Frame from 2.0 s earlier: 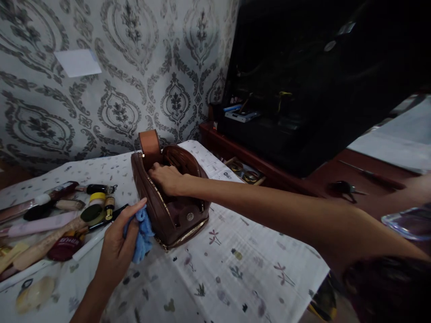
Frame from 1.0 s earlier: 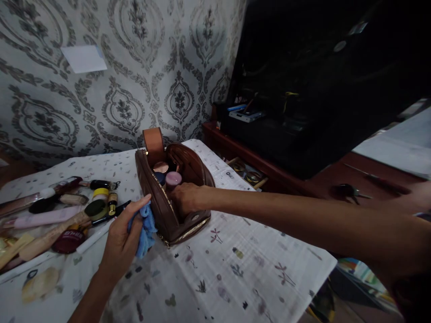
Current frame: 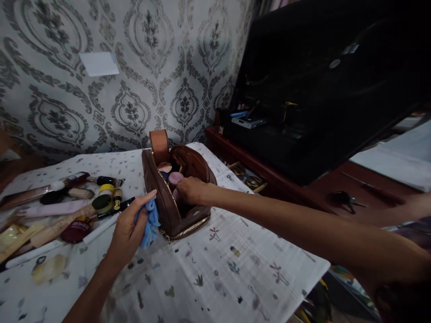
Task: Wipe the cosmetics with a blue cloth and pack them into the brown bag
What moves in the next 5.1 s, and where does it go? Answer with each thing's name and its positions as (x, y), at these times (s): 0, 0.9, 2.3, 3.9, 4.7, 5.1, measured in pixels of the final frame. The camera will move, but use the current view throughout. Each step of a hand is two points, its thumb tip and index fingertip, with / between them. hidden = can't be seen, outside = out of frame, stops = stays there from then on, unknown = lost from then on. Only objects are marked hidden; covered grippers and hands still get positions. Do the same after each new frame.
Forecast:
blue cloth: (150, 223) (149, 222) hidden hidden (116, 279) (101, 303)
beige foundation bottle with black cap: (80, 193) (80, 193) hidden (117, 232) (134, 261) (134, 260)
left hand: (147, 207)/(156, 193) (145, 208)/(157, 192) (73, 208)/(74, 188) unknown

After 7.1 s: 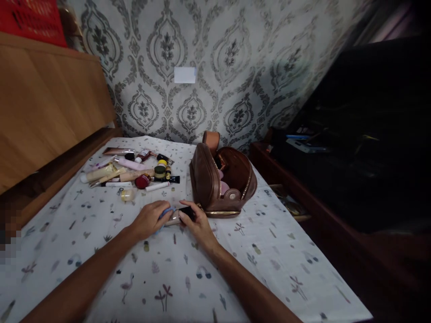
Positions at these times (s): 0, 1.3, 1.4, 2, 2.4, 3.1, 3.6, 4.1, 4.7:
blue cloth: (165, 214) (157, 226) (157, 227) (165, 222) (196, 196) (190, 214) (192, 216) (193, 219) (215, 172)
beige foundation bottle with black cap: (179, 215) (173, 217) (174, 217) (185, 210) (220, 188) (227, 201) (225, 204) (223, 209) (250, 167)
left hand: (171, 209)/(166, 216) (167, 202)/(159, 219) (168, 202)/(158, 219) (179, 200)/(171, 211) (206, 178)/(201, 189) (212, 209)/(208, 206) (213, 210)/(210, 207) (214, 213)/(212, 207) (224, 168)/(227, 166)
right hand: (179, 214)/(178, 203) (174, 221)/(177, 203) (174, 222)/(178, 203) (184, 215)/(187, 200) (224, 191)/(226, 179) (241, 197)/(236, 189) (236, 203)/(234, 194) (224, 218)/(228, 195) (246, 173)/(255, 156)

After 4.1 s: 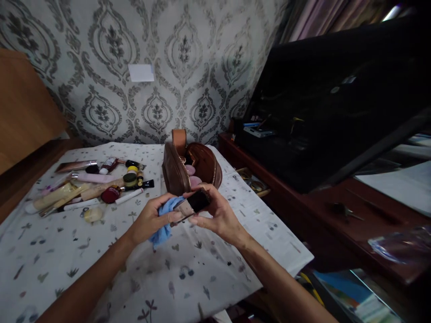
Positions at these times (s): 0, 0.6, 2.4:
blue cloth: (164, 224) (180, 171) hidden
beige foundation bottle with black cap: (189, 206) (208, 161) (201, 161)
left hand: (182, 213)/(182, 206) (187, 166)/(191, 163) (190, 177)/(188, 177)
right hand: (189, 217)/(192, 192) (205, 168)/(211, 150) (200, 159)/(198, 160)

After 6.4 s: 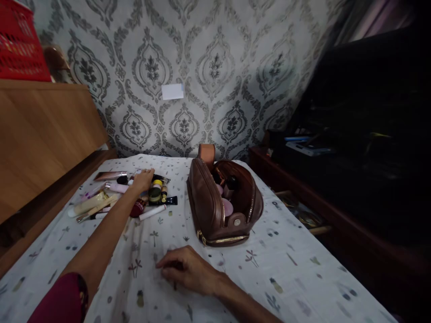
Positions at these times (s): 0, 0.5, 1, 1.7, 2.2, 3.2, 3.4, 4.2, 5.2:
blue cloth: (133, 193) (133, 192) (133, 190) (132, 205) (132, 245) (168, 244) (165, 251) (151, 270) (147, 270)
black bottle with silver cap: (160, 178) (156, 177) (145, 183) (151, 191) (160, 225) (171, 255) (174, 258) (167, 259) (168, 257)
left hand: (150, 181)/(155, 172) (146, 182)/(148, 178) (137, 183)/(136, 179) (140, 193)/(136, 187) (140, 224)/(144, 223) (162, 249)/(166, 237) (166, 260)/(164, 240) (157, 252)/(153, 254) (149, 247)/(151, 252)
right hand: (163, 273)/(154, 270) (162, 269)/(159, 270) (161, 270)/(160, 271) (164, 262)/(161, 260) (164, 258)/(162, 257) (164, 265)/(161, 252) (164, 265)/(161, 252) (163, 269)/(158, 256) (166, 266)/(164, 251)

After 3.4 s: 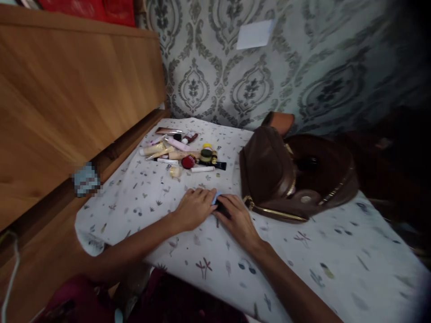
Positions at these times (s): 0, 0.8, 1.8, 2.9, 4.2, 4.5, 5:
blue cloth: (215, 199) (202, 207) (199, 206) (194, 197) (209, 209) stops
black bottle with silver cap: (222, 207) (215, 206) (216, 205) (209, 201) (224, 208) stops
left hand: (216, 205)/(216, 191) (210, 197)/(204, 198) (204, 191)/(203, 196) (192, 173)/(202, 183) (216, 214)/(216, 209) (216, 213)/(215, 208) (214, 208)/(210, 210)
right hand: (214, 208)/(212, 199) (213, 210)/(210, 200) (216, 209)/(214, 199) (209, 212)/(212, 208) (223, 204)/(226, 200) (227, 201)/(228, 203) (230, 199)/(228, 204)

